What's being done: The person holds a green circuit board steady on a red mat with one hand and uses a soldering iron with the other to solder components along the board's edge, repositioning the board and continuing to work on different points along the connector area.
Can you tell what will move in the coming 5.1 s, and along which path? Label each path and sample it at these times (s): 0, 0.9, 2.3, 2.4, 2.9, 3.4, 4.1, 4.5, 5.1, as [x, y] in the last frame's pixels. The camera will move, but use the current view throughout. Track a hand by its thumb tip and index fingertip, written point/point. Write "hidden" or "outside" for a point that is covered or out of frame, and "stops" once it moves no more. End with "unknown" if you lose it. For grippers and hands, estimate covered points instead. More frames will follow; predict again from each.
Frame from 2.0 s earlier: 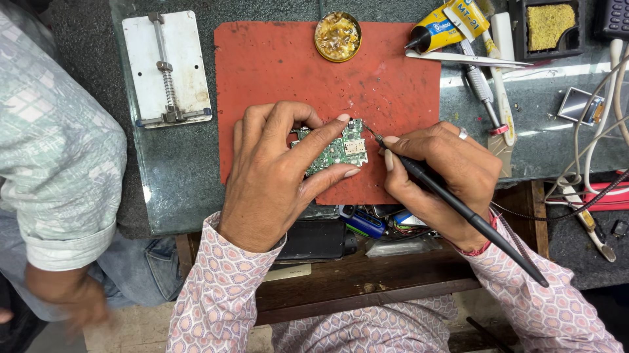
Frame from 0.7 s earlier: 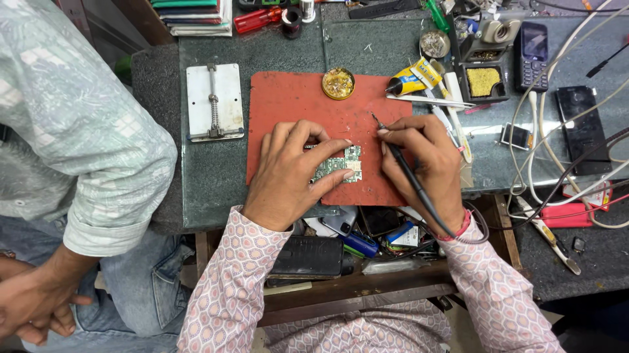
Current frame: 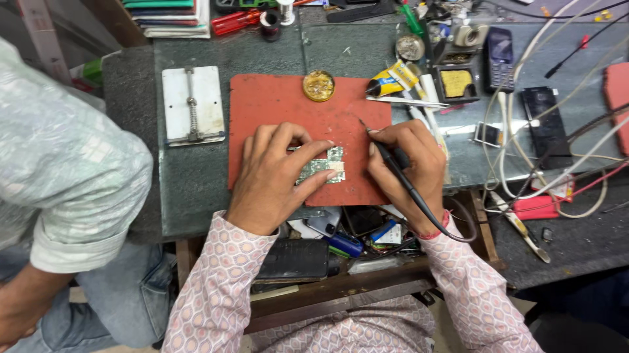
green circuit board: [316, 167] [329, 174] [319, 186] [320, 190] [314, 198] [310, 196] stops
black soldering iron: [397, 174] [388, 133] [405, 225] [404, 226] [398, 244] [394, 243] stops
left hand: [329, 179]/[325, 145] [343, 185]/[341, 153] [333, 201]/[330, 162] [333, 206]/[330, 166] [330, 213]/[323, 174] [328, 208]/[321, 173] stops
right hand: [377, 149]/[380, 138] [356, 112]/[358, 100] [379, 204]/[382, 190] [379, 207]/[380, 192] [372, 225]/[369, 208] [368, 219]/[364, 205] [368, 218]/[364, 203] [370, 218]/[368, 203] [365, 219]/[362, 203]

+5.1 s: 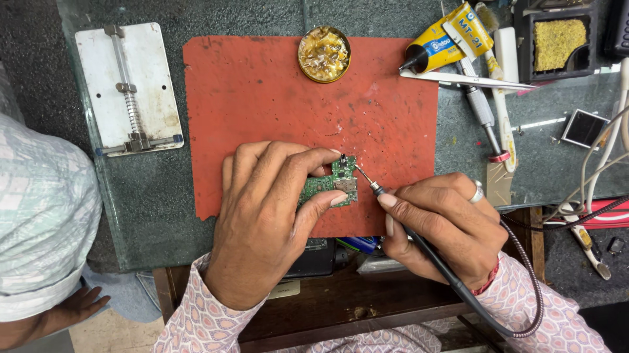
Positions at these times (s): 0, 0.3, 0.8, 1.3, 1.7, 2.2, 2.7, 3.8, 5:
green circuit board: [316, 183] [316, 183] [315, 181] [314, 179] [315, 179] [315, 179] [316, 178] [311, 159] [310, 125]
black soldering iron: [423, 244] [421, 244] [419, 244] [419, 242] [419, 240] [414, 240] [417, 237] [448, 213] [414, 212]
left hand: [339, 199]/[332, 156] [339, 197]/[332, 154] [336, 196]/[331, 153] [337, 194]/[330, 150] [337, 193]/[330, 149] [337, 192]/[330, 147] [337, 192]/[330, 147] [338, 166]/[324, 107] [327, 149]/[337, 115]
right hand: [390, 212]/[388, 196] [389, 207]/[386, 196] [387, 210]/[384, 197] [389, 204]/[383, 192] [386, 204]/[382, 192] [382, 207]/[379, 193] [386, 203]/[382, 191] [424, 179]/[410, 160] [376, 174]/[377, 162]

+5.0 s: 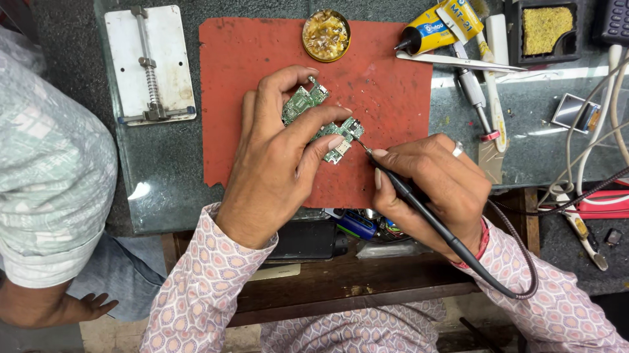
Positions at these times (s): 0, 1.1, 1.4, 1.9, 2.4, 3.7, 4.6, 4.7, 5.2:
black soldering iron: [418, 206] [411, 211] [410, 211] [403, 216] [406, 213] [404, 206] stops
right hand: [381, 170]/[383, 157] [375, 175]/[376, 158] [375, 174]/[376, 159] [373, 174]/[372, 156] [372, 172]/[373, 156] [371, 165]/[371, 150] [368, 163]/[369, 150] [369, 162]/[370, 149] [371, 167]/[373, 155]

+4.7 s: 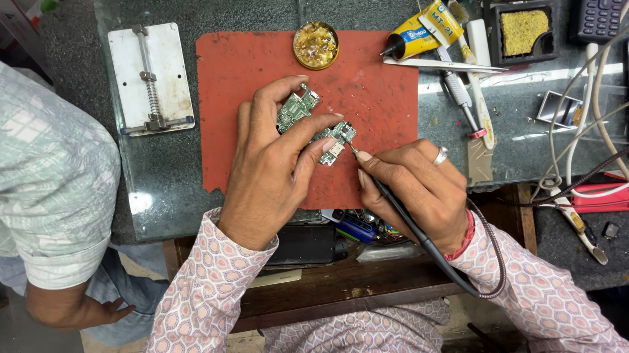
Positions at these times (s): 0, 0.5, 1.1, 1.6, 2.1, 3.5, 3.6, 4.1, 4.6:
green circuit board: [312, 121] [314, 124] [314, 125] [314, 125] [315, 125] [311, 134] [312, 138] stops
black soldering iron: [398, 208] [400, 208] [400, 206] [402, 207] [402, 207] [415, 124] [410, 132] [400, 140] [394, 131]
left hand: [330, 145]/[337, 117] [332, 151]/[339, 122] [333, 149]/[341, 122] [331, 150]/[341, 123] [331, 153]/[343, 126] [313, 131]/[299, 71] [314, 135]/[303, 80] [318, 137]/[311, 92] [312, 135]/[308, 95]
right hand: [364, 167]/[364, 154] [366, 172]/[368, 160] [368, 172]/[370, 157] [371, 173]/[372, 161] [371, 174]/[373, 162] [377, 88]/[376, 72] [375, 98]/[374, 78] [374, 114]/[374, 93] [369, 106]/[369, 87]

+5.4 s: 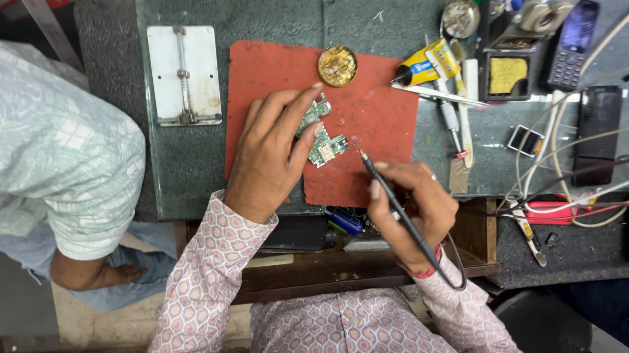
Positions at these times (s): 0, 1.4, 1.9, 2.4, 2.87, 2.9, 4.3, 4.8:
green circuit board: [316, 132] [316, 146] stops
black soldering iron: [393, 201] [378, 228] stops
left hand: [317, 128]/[317, 85] [316, 144]/[315, 101] stops
right hand: [377, 181]/[385, 167] [358, 202]/[362, 189] stops

